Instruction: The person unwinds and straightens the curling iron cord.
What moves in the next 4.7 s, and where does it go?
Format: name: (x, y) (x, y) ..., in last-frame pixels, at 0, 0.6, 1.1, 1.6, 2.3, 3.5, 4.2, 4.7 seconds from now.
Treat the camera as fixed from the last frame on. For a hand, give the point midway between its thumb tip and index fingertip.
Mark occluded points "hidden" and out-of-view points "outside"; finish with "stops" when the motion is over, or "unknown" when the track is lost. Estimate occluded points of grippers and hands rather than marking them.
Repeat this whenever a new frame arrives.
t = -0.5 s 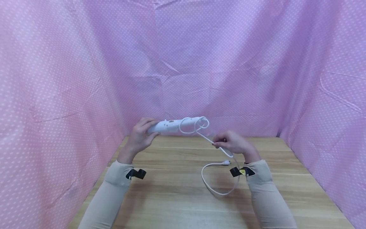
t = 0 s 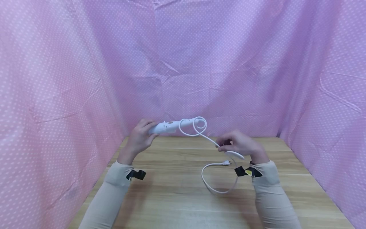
white curling iron with cord: (173, 127) (174, 132) (173, 136) (159, 121) (138, 111) (144, 137) (143, 143) (143, 148)
left hand: (156, 130) (156, 135) (155, 138) (145, 128) (127, 123) (133, 148) (132, 153) (133, 158)
right hand: (217, 151) (234, 129) (241, 126) (239, 141) (244, 152) (250, 149) (250, 152) (261, 156)

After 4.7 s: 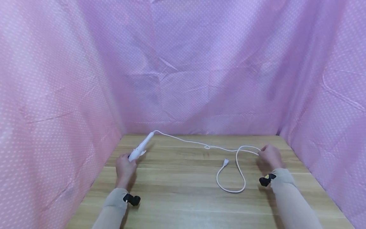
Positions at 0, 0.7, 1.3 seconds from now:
white curling iron with cord: (140, 148) (142, 154) (143, 156)
left hand: (130, 158) (132, 164) (133, 169)

